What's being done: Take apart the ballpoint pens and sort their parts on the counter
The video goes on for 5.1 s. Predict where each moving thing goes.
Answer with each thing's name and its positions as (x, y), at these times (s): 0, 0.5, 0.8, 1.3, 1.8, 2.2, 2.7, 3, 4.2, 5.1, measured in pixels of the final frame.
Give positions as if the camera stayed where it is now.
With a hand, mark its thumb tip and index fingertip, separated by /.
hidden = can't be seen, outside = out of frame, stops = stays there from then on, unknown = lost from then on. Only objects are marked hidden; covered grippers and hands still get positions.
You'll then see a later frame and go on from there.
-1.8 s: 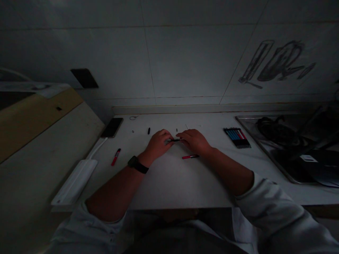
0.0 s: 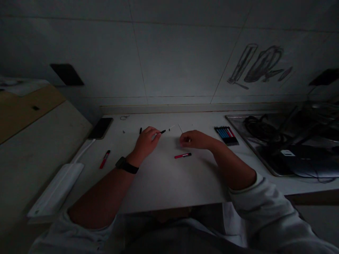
red pen barrel: (183, 155) (179, 148) (181, 134) (183, 130) (181, 135) (178, 137) stops
black pen grip section: (162, 132) (161, 133) (162, 132) (163, 134) (163, 137) (165, 138) stops
white ink refill: (170, 128) (170, 128) (170, 128) (171, 131) (171, 135) hidden hidden hidden hidden hidden
left hand: (160, 133)/(161, 134) (160, 134)/(161, 135) (160, 134)/(161, 135) (161, 136)/(162, 136) (163, 139)/(163, 137) (165, 140)/(165, 139) stops
right hand: (183, 144)/(182, 144) (178, 152)/(179, 152) (179, 134)/(180, 133) (182, 132)/(180, 130) (179, 135)/(177, 135) (177, 138)/(174, 138) stops

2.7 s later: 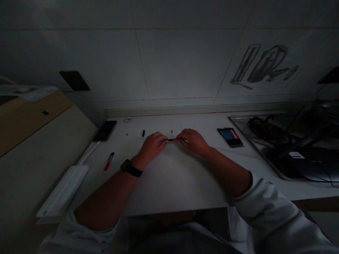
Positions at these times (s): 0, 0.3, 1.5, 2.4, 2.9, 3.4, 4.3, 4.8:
red pen barrel: (180, 140) (181, 140) (180, 140) (180, 141) (179, 141) (177, 134) (221, 120) (219, 134)
black pen grip section: (168, 140) (169, 140) (170, 142) (169, 142) (170, 143) (166, 136) (217, 131) hidden
right hand: (179, 140)/(176, 140) (178, 141)/(176, 141) (179, 141)/(176, 141) (179, 142)/(176, 142) (179, 142)/(176, 142) (181, 137)/(178, 132) (221, 109)/(222, 107) (215, 129)/(214, 128)

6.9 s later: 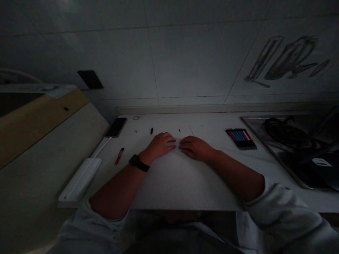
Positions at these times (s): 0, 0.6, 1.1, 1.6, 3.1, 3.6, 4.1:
red pen barrel: (120, 156) (119, 155) (119, 155) (155, 146) (176, 139) (176, 140) (178, 141)
left hand: (175, 146)/(176, 142) (154, 150)/(156, 144) (123, 153)/(118, 154) (156, 147)/(154, 148) (177, 137)/(176, 135) (178, 138)/(177, 136) (180, 141)/(179, 139)
right hand: (183, 151)/(178, 150) (183, 151)/(179, 149) (183, 151)/(178, 149) (183, 147)/(176, 141) (205, 126)/(203, 126) (207, 133)/(204, 133) (196, 132)/(194, 133)

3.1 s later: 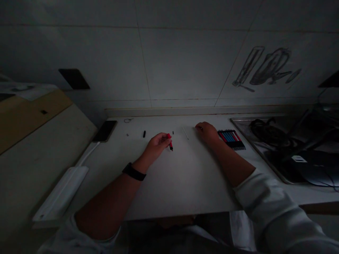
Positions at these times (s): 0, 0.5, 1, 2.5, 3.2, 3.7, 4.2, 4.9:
red pen barrel: (170, 142) (170, 143) (171, 145) (171, 140) (175, 145) (179, 159) stops
black pen grip section: (144, 133) (144, 133) (144, 133) (144, 133) (144, 133) (144, 133) (144, 133) (155, 125)
left hand: (171, 140)/(170, 138) (172, 141)/(171, 139) (174, 144)/(173, 142) (172, 141)/(171, 139) (146, 124)/(144, 118) (129, 134)/(127, 132) (132, 123)/(132, 123) (142, 125)/(141, 126)
right hand: (198, 128)/(196, 128) (199, 135)/(197, 135) (189, 135)/(187, 135) (179, 141)/(178, 136) (180, 150)/(177, 148) (185, 160)/(181, 158) (161, 135)/(158, 133) (158, 126)/(157, 124)

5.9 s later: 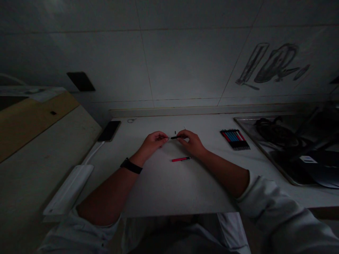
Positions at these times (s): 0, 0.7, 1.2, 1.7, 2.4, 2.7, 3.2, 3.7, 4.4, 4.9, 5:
black pen grip section: (175, 138) (175, 139) (174, 139) (175, 139) (175, 139) (174, 140) (169, 139) (166, 138) (169, 140) stops
small black pen connector: (175, 132) (175, 132) (175, 132) (175, 132) (175, 132) (175, 132) (175, 132) (176, 134) (176, 138) (174, 139) (173, 140)
right hand: (178, 139)/(177, 137) (178, 140)/(177, 138) (177, 140)/(176, 140) (177, 143)/(176, 138) (177, 143)/(177, 139) (178, 142)/(176, 141) (180, 135)/(177, 130) (176, 132)/(175, 132) (178, 139)/(177, 139) stops

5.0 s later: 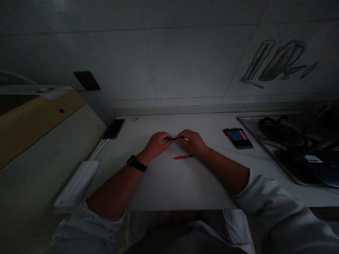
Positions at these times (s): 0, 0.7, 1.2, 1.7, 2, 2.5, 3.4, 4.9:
red pen barrel: (184, 157) (184, 157) (184, 157) (184, 157) (184, 157) (184, 157) (184, 157) (189, 130)
black pen grip section: (172, 139) (169, 134) (170, 136) (170, 137) (170, 138) (169, 137) (171, 137) (167, 134)
white ink refill: hidden (190, 129) (189, 131) (180, 134) (179, 137) (180, 134) (181, 137) (177, 131)
small black pen connector: (176, 138) (172, 132) (173, 134) (174, 136) (175, 138) (173, 136) (175, 137) (171, 132)
left hand: (172, 142)/(172, 140) (169, 136)/(169, 134) (169, 138)/(169, 136) (170, 139)/(169, 138) (171, 140)/(170, 139) (170, 138)/(169, 137) (171, 140)/(171, 138) (167, 136)/(167, 134)
right hand: (179, 138)/(176, 140) (195, 128)/(190, 127) (191, 132)/(190, 133) (183, 134)/(181, 136) (182, 136)/(180, 137) (180, 139)/(178, 132) (181, 137)/(180, 137) (186, 131)/(185, 131)

